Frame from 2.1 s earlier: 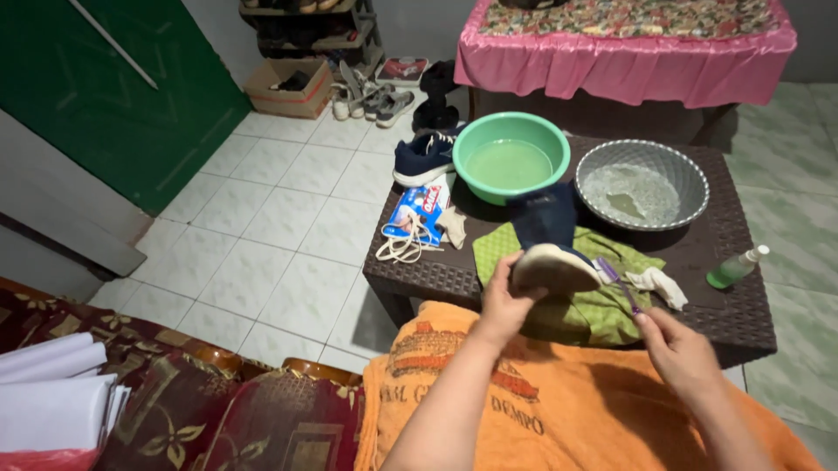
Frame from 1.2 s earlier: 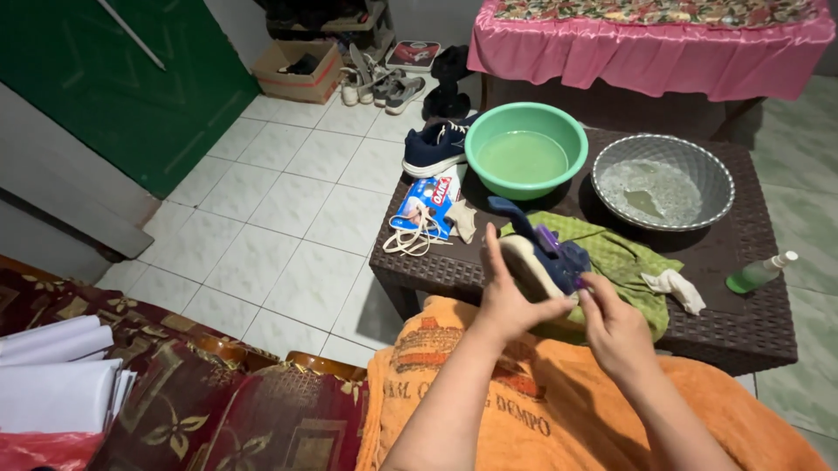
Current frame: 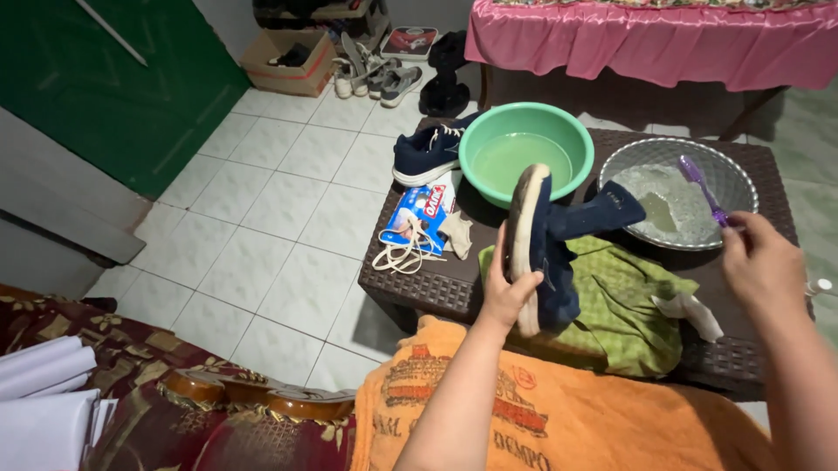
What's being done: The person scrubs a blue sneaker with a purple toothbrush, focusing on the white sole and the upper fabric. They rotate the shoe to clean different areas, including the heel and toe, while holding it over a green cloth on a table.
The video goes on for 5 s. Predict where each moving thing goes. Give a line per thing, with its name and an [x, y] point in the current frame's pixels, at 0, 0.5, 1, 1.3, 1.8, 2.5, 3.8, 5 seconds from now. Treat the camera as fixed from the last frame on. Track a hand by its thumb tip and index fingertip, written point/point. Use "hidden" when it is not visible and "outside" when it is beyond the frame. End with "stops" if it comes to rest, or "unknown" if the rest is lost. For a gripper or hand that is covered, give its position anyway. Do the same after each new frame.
unlaced navy sneaker with white sole: [547, 251] [545, 302] [544, 313] [547, 316] [543, 319] [548, 321] [561, 295] [551, 316]
purple toothbrush: [707, 195] [602, 241] [574, 266] [581, 257] [616, 234] [637, 219] [620, 232] [580, 250]
left hand: [536, 272]/[506, 223] [544, 299]/[521, 254] [540, 308]/[514, 274] [538, 309]/[522, 270] [534, 306]/[523, 268] [533, 304]/[532, 280] [528, 312]/[525, 261] [526, 287]/[531, 261]
right hand: [729, 230]/[728, 219] [621, 272]/[624, 256] [603, 290]/[600, 276] [609, 289]/[606, 274] [641, 263]/[644, 258] [658, 242]/[667, 241] [649, 265]/[642, 269] [629, 284]/[607, 252]

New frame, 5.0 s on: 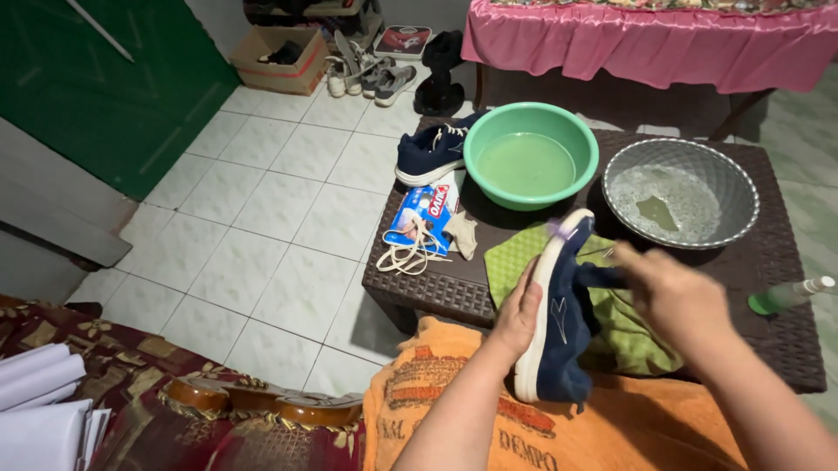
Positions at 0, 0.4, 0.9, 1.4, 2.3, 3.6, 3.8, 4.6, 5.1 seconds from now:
unlaced navy sneaker with white sole: [558, 311] [561, 316] [560, 322] [564, 319] [528, 282] [527, 304] [534, 311] [538, 312] [540, 317]
purple toothbrush: [585, 246] [608, 227] [594, 240] [637, 222] [688, 202] [598, 269] [615, 262] [619, 249] [623, 250]
left hand: [534, 283]/[536, 257] [539, 284]/[542, 261] [522, 279]/[533, 273] [517, 277]/[538, 279] [508, 272]/[521, 275] [512, 283]/[513, 269] [524, 295]/[527, 283] [523, 292]/[512, 285] [526, 294]/[513, 289]
right hand: [634, 280]/[613, 248] [647, 258]/[633, 235] [627, 275]/[617, 251] [660, 250]/[656, 235] [711, 239]/[705, 230] [615, 302]/[612, 288] [630, 294]/[626, 281] [631, 279]/[628, 270] [635, 281]/[633, 269]

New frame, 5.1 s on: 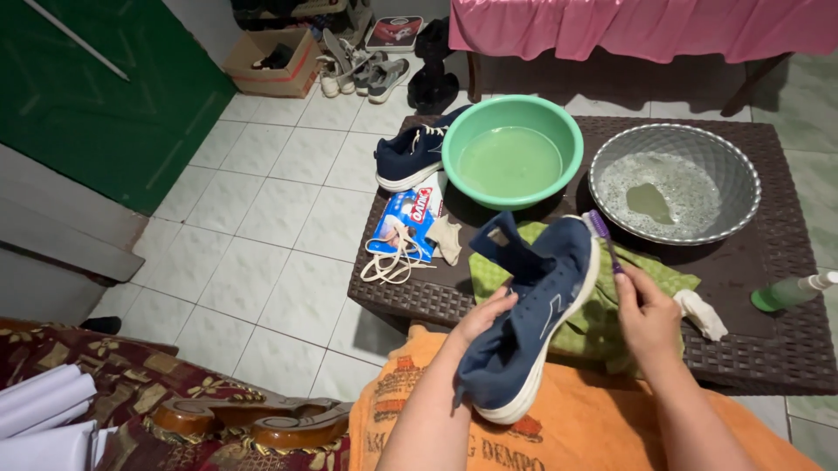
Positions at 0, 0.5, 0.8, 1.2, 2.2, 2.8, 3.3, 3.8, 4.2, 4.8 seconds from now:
unlaced navy sneaker with white sole: [532, 317] [533, 319] [535, 317] [545, 316] [537, 302] [522, 298] [490, 315] [503, 318] [526, 311] [519, 309]
purple toothbrush: [609, 247] [615, 251] [616, 259] [626, 247] [601, 272] [588, 257] [595, 256] [607, 251] [653, 210] [619, 240]
left hand: [515, 295]/[505, 288] [515, 296]/[515, 276] [516, 296]/[508, 276] [523, 296]/[512, 257] [501, 283]/[496, 260] [500, 286]/[522, 298] [448, 312]/[473, 246] [460, 295]/[534, 256] [505, 302]/[520, 291] [506, 281]/[525, 260]
right hand: [622, 280]/[620, 267] [628, 285]/[624, 275] [627, 291]/[623, 282] [640, 283]/[637, 272] [617, 309]/[612, 305] [600, 298]/[597, 286] [605, 298]/[604, 286] [619, 285]/[618, 276] [682, 245]/[681, 226] [620, 260]/[615, 271]

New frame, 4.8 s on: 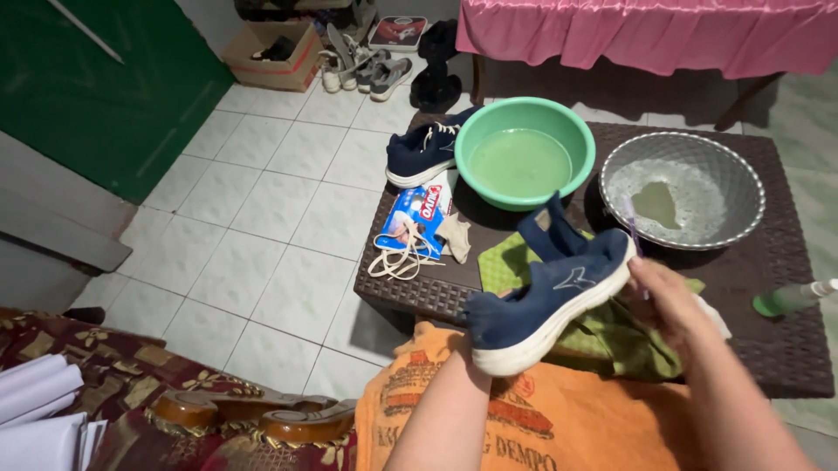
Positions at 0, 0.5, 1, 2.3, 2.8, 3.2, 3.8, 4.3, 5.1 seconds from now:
unlaced navy sneaker with white sole: [550, 301] [552, 269] [538, 275] [534, 276] [548, 294] [546, 288] [538, 278] [539, 276] [549, 283]
purple toothbrush: [635, 239] [657, 245] [576, 297] [544, 303] [629, 295] [629, 290] [614, 295] [620, 291] [570, 292]
left hand: [537, 273]/[559, 252] [445, 282]/[467, 272] [510, 304]/[458, 281] [503, 304]/[454, 286] [516, 326]/[469, 285] [514, 321]/[467, 284] [502, 308]/[456, 284] [502, 305]/[455, 285] [519, 321]/[470, 285]
right hand: [636, 259]/[630, 270] [617, 263]/[624, 276] [588, 335]/[586, 315] [571, 337]/[567, 320] [634, 325]/[630, 316] [643, 325]/[641, 315] [623, 331]/[619, 320] [627, 327]/[626, 315] [594, 326]/[593, 313]

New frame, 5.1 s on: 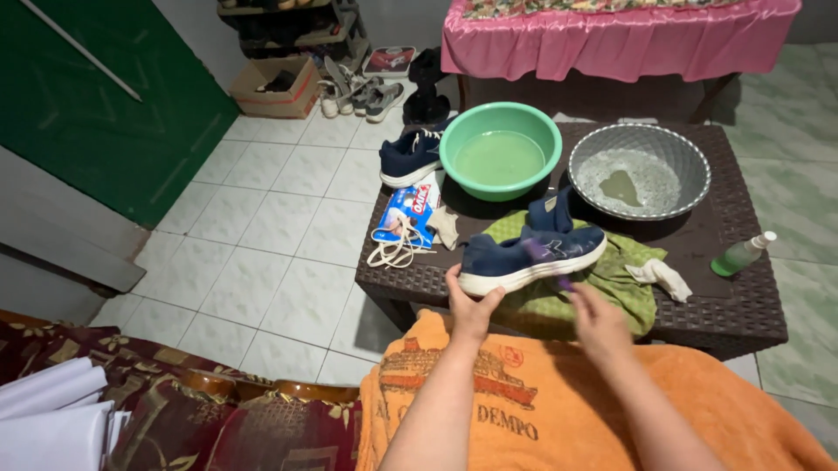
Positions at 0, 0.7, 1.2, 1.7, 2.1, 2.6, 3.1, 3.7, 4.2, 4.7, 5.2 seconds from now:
purple toothbrush: [553, 268] [599, 266] [559, 271] [603, 272] [604, 267] [580, 265] [599, 267] [534, 279] [570, 268] [599, 262] [534, 277]
left hand: [507, 291]/[463, 266] [512, 306]/[474, 266] [510, 300]/[470, 265] [510, 301]/[470, 265] [511, 300]/[469, 264] [509, 295]/[468, 263] [504, 289]/[463, 267] [509, 287]/[463, 266] [519, 298]/[474, 264] [521, 302]/[478, 265] [509, 289]/[467, 267]
right hand: [575, 296]/[575, 286] [611, 295]/[610, 291] [585, 298]/[583, 293] [612, 294]/[613, 292] [613, 291]/[613, 293] [603, 293]/[602, 289] [611, 292]/[611, 290] [563, 300]/[563, 288] [585, 294]/[586, 289] [606, 290]/[608, 288] [565, 305]/[561, 292]

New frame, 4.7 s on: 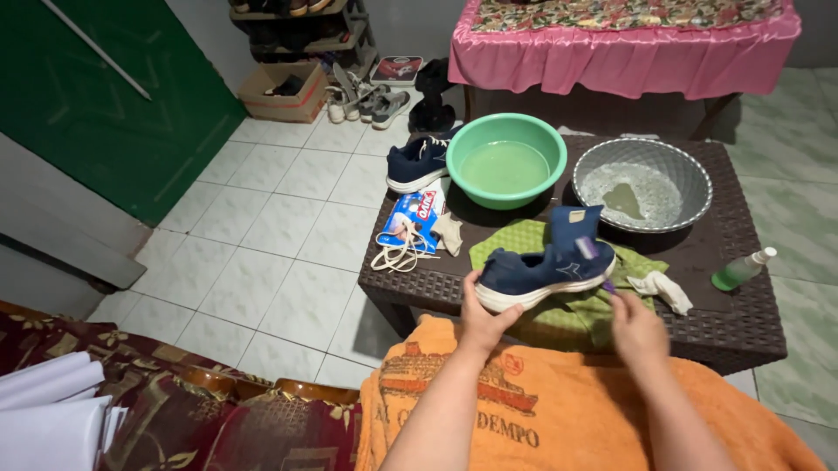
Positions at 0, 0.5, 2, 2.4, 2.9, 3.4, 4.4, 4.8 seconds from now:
unlaced navy sneaker with white sole: [545, 272] [536, 260] [534, 276] [537, 279] [536, 275] [525, 267] [533, 270] [532, 273]
purple toothbrush: [600, 271] [536, 283] [573, 288] [596, 279] [644, 204] [666, 206] [554, 290] [556, 291]
left hand: [523, 307]/[481, 270] [512, 294]/[470, 272] [487, 305]/[459, 270] [497, 295]/[482, 259] [526, 282]/[521, 280] [528, 279]/[521, 270] [521, 281]/[524, 262] [522, 282]/[528, 264]
right hand: [606, 298]/[608, 297] [566, 312]/[562, 299] [596, 310]/[597, 304] [615, 306]/[614, 300] [676, 230]/[670, 223] [676, 238]/[683, 233] [568, 305]/[565, 303] [573, 307]/[572, 304]

